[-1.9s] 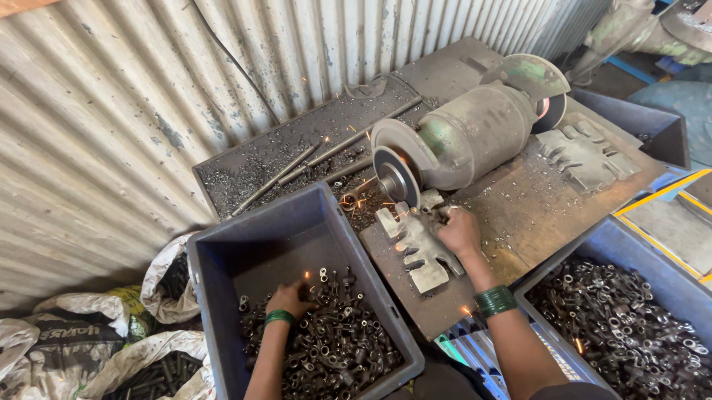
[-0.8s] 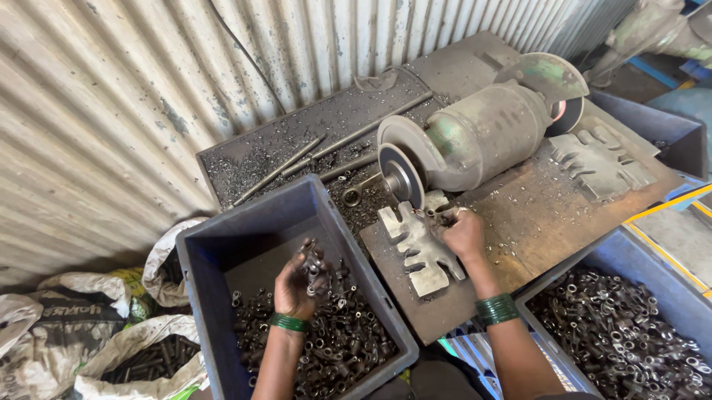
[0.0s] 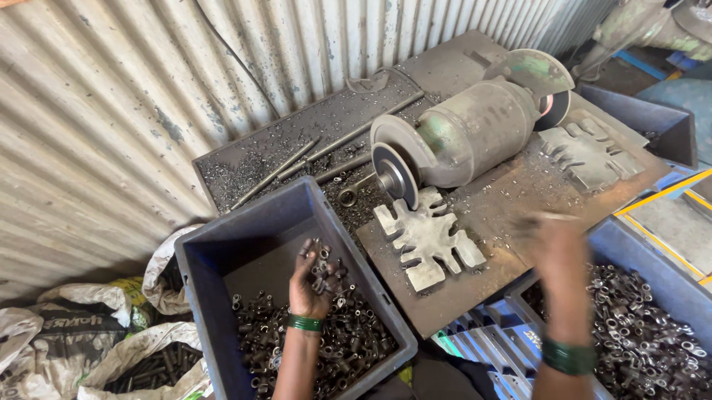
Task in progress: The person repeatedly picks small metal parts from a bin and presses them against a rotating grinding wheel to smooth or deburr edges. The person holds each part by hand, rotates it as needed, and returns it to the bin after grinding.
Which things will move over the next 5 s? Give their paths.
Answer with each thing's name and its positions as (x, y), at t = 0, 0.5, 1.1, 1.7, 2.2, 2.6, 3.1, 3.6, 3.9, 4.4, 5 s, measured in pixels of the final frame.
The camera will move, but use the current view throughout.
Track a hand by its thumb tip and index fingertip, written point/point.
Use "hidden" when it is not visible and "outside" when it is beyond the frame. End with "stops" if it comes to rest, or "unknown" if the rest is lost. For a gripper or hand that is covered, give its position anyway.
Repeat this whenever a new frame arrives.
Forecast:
handful of small metal parts: (324, 271) (347, 340) (348, 350) (347, 332) (353, 325) (358, 329) (363, 328) (373, 328) (371, 329) (376, 327) (366, 334)
small dark metal part: hidden hidden hidden (421, 274) (429, 226) (433, 214) (433, 214) (433, 213) (439, 213) (430, 211) (434, 215)
left hand: (314, 255)/(312, 239) (358, 350)/(350, 321) (361, 365)/(348, 334) (369, 327)/(357, 321) (360, 322)/(356, 317) (354, 328)/(354, 309) (372, 331)/(366, 317) (379, 335)/(372, 309) (382, 332)/(374, 311) (379, 332)/(375, 309) (372, 335)/(370, 316)
right hand: (513, 234)/(513, 217) (387, 371)/(378, 347) (378, 386)/(375, 350) (420, 277)/(418, 273) (434, 233)/(440, 225) (431, 217)/(439, 204) (427, 215)/(438, 204) (427, 218)/(435, 211) (438, 224)/(443, 214) (430, 213)/(436, 209) (433, 219)/(441, 212)

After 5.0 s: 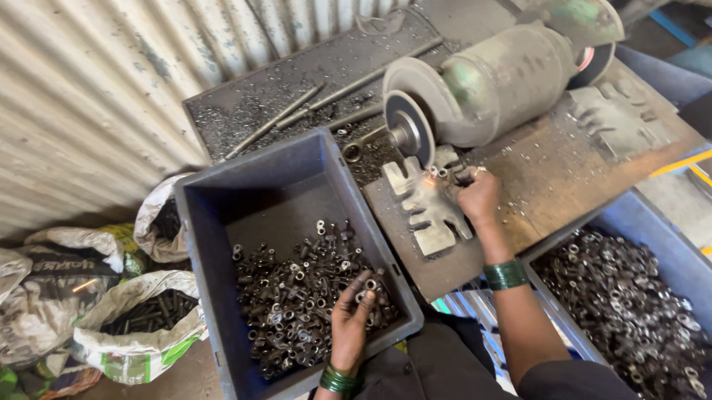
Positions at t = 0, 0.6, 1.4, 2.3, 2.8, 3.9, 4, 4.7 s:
handful of small metal parts: (365, 292) (352, 299) (374, 303) (385, 298) (377, 295) stops
small dark metal part: hidden hidden (445, 189) (442, 174) (454, 174) (475, 174) (479, 176) hidden
left hand: (372, 294)/(369, 275) (361, 307)/(351, 290) (386, 300)/(386, 300) (388, 314)/(386, 278) (386, 308)/(381, 283) (384, 299)/(383, 287) stops
right hand: (442, 180)/(452, 173) (397, 295)/(390, 270) (449, 197)/(457, 190) (442, 177)/(452, 170) (451, 184)/(460, 177) (475, 183)/(484, 188) (479, 184)/(487, 188) (527, 255)/(527, 238)

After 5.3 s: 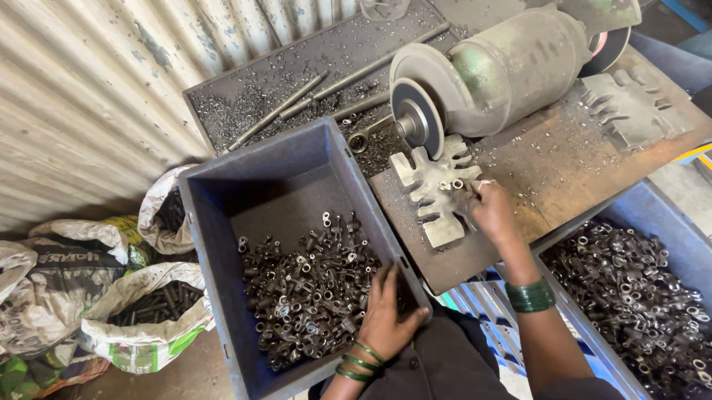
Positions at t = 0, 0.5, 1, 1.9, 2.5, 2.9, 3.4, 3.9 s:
small dark metal part: (457, 188) (449, 167) (452, 164) (453, 168) (453, 168) (540, 188) hidden hidden
left hand: (426, 311)/(391, 263) (437, 331)/(388, 266) (440, 327)/(390, 267) (432, 320)/(388, 268) (430, 316)/(388, 265) (426, 315)/(389, 263) (371, 259)/(344, 203) (363, 265)/(346, 215)
right hand: (459, 198)/(458, 188) (455, 174)/(461, 164) (455, 167)/(462, 158) (460, 181)/(462, 170) (450, 174)/(461, 173) (534, 200)/(544, 197) (636, 240)/(654, 244) (618, 222)/(631, 225)

